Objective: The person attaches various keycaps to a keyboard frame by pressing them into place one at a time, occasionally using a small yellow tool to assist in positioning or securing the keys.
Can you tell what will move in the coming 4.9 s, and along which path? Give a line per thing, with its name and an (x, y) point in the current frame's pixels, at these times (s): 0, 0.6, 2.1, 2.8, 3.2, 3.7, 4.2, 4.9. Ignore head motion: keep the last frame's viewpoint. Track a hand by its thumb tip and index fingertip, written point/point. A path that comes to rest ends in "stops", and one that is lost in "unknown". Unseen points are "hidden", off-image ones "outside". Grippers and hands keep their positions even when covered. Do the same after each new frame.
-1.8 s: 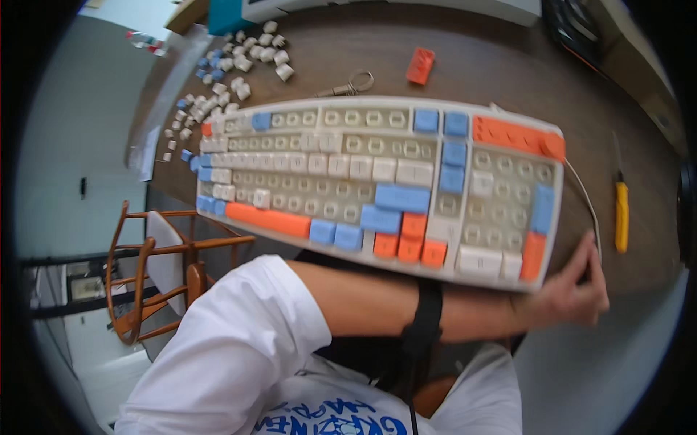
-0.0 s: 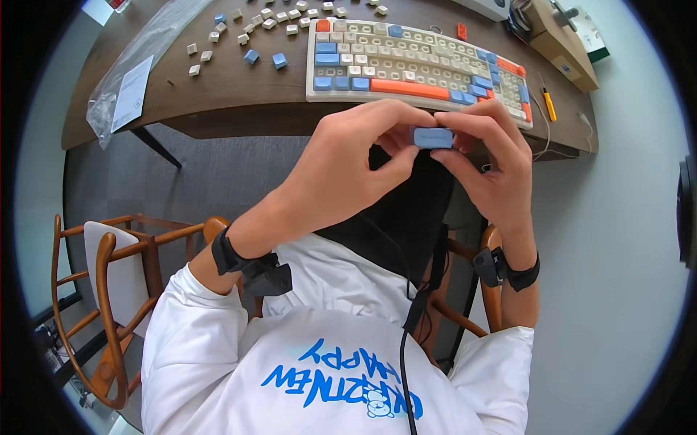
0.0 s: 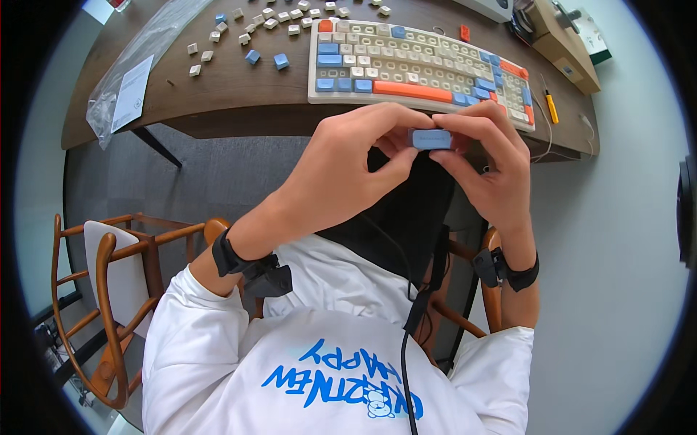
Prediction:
wide blue keycap: (431, 139) (337, 72) (339, 73) (339, 72) (339, 70) (340, 68) (335, 70) (344, 67)
left hand: (403, 152)/(425, 126) (322, 82)/(328, 63) (317, 76)/(325, 60) (318, 82)/(331, 65) (310, 75)/(328, 60) (304, 73)/(315, 61) (312, 80)/(324, 65) (291, 72)/(312, 55)
right hand: (435, 153)/(437, 117) (351, 83)/(345, 66) (353, 76)/(351, 66) (355, 72)/(354, 67) (357, 71)/(356, 64) (353, 68)/(352, 63) (349, 72)/(355, 64) (353, 71)/(343, 61)

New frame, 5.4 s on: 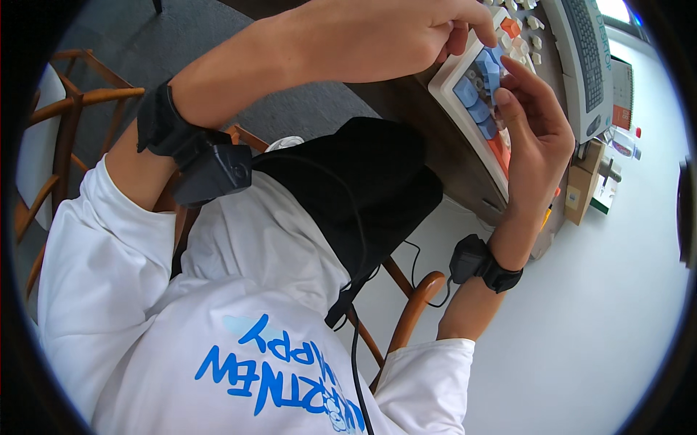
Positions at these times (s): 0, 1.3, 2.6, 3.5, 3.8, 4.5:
wide blue keycap: (489, 74) (478, 80) (484, 77) (493, 78) (485, 88) (487, 76)
left hand: (445, 24)/(477, 34) (449, 42)/(474, 42) (447, 42)/(475, 44) (453, 48)/(475, 45) (454, 49)/(470, 47) (465, 51)/(478, 49)
right hand: (495, 94)/(500, 68) (485, 95)/(492, 84) (486, 91)/(491, 78) (498, 93)/(501, 75) (500, 94)/(499, 84) (482, 93)/(493, 72)

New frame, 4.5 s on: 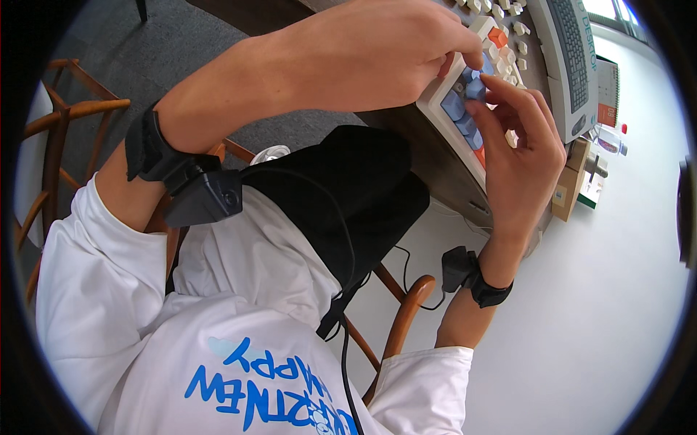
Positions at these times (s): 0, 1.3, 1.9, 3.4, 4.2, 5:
left hand: (453, 65)/(466, 61) (448, 67)/(454, 62) (443, 68)/(451, 62) (441, 66)/(462, 60) (439, 61)/(447, 58) (442, 62)/(444, 61)
right hand: (469, 104)/(480, 83) (480, 112)/(485, 89) (472, 106)/(485, 97) (472, 109)/(481, 90) (480, 108)/(484, 83) (480, 110)/(485, 84)

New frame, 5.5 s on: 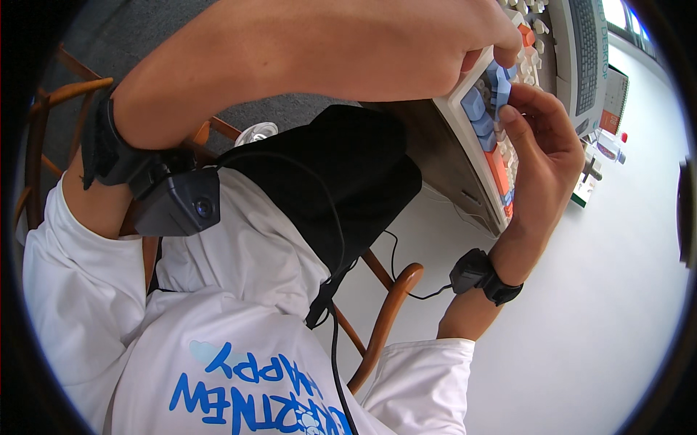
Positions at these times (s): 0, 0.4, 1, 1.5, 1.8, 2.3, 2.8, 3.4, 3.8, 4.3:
wide blue keycap: (501, 90) (495, 91) (490, 90) (485, 80) (485, 83) (537, 133) (530, 137) (527, 147) (514, 151) (526, 149)
left hand: (470, 53)/(484, 55) (468, 49)/(482, 51) (469, 56)/(491, 57) (470, 58)/(483, 53) (467, 61)/(486, 55) (490, 74)/(532, 73) (514, 125)/(565, 113) (494, 148)/(528, 137) (484, 144)/(524, 142) (496, 95)/(533, 91)
right hand: (499, 108)/(507, 87) (493, 109)/(502, 86) (491, 105)/(499, 84) (494, 97)/(497, 78) (490, 102)/(496, 84) (545, 142)/(550, 109) (548, 154)/(542, 103) (546, 162)/(539, 120) (529, 164)/(530, 127) (524, 161)/(537, 134)

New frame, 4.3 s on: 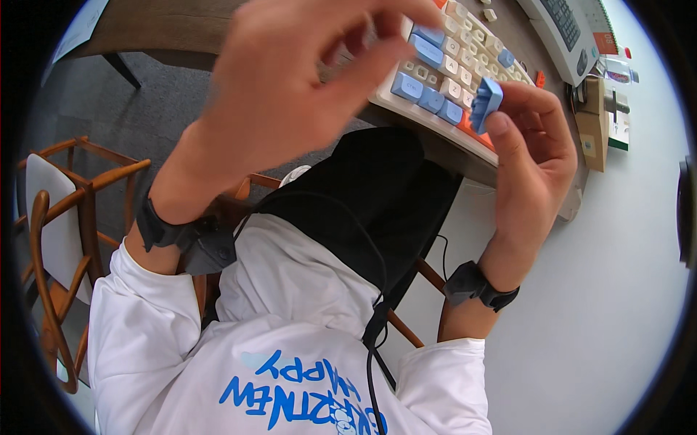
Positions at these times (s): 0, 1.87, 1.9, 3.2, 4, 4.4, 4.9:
wide blue keycap: (486, 104) (430, 69) (429, 70) (428, 74) (426, 78) (427, 78) (435, 82)
left hand: (399, 71)/(425, 46) (378, 25)/(389, 13) (376, 25)/(387, 14) (393, 80)/(410, 61) (389, 79)/(414, 59) (397, 96)/(403, 71) (404, 101)/(413, 76)
right hand: (487, 118)/(492, 84) (436, 78)/(440, 59) (437, 80)/(440, 61) (436, 90)/(442, 72) (437, 99)/(445, 70) (428, 102)/(447, 61) (434, 107)/(453, 53)

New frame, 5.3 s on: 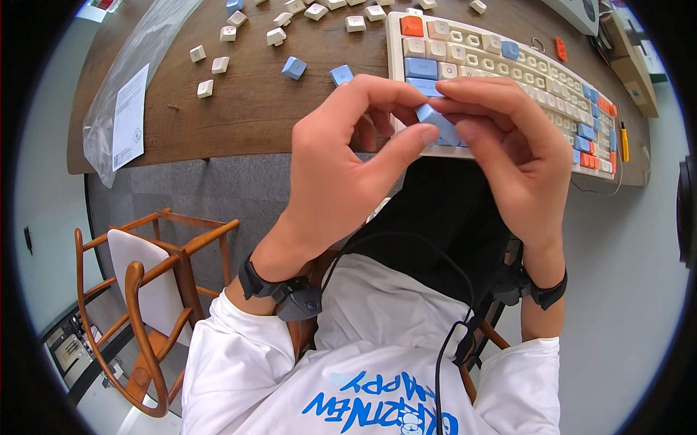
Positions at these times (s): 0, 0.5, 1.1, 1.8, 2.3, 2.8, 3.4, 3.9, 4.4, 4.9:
wide blue keycap: (438, 124) (444, 142) (450, 152) (446, 97) (442, 99) (434, 105) (432, 105) (424, 108) (436, 113) (434, 108)
left hand: (417, 132)/(409, 99) (426, 121)/(414, 120) (422, 121)/(418, 142) (330, 75)/(325, 84) (331, 79)/(325, 80) (348, 88)/(339, 89) (357, 96)/(349, 94) (371, 100)/(364, 98) (397, 136)/(422, 110) (393, 125)/(424, 104)
right hand: (463, 132)/(448, 88) (455, 172)/(444, 122) (428, 189)/(436, 111) (454, 114)/(437, 83) (459, 111)/(442, 88) (450, 107)/(443, 95) (447, 106)/(445, 100) (435, 106)/(436, 102) (518, 128)/(503, 106) (545, 176)/(542, 162)

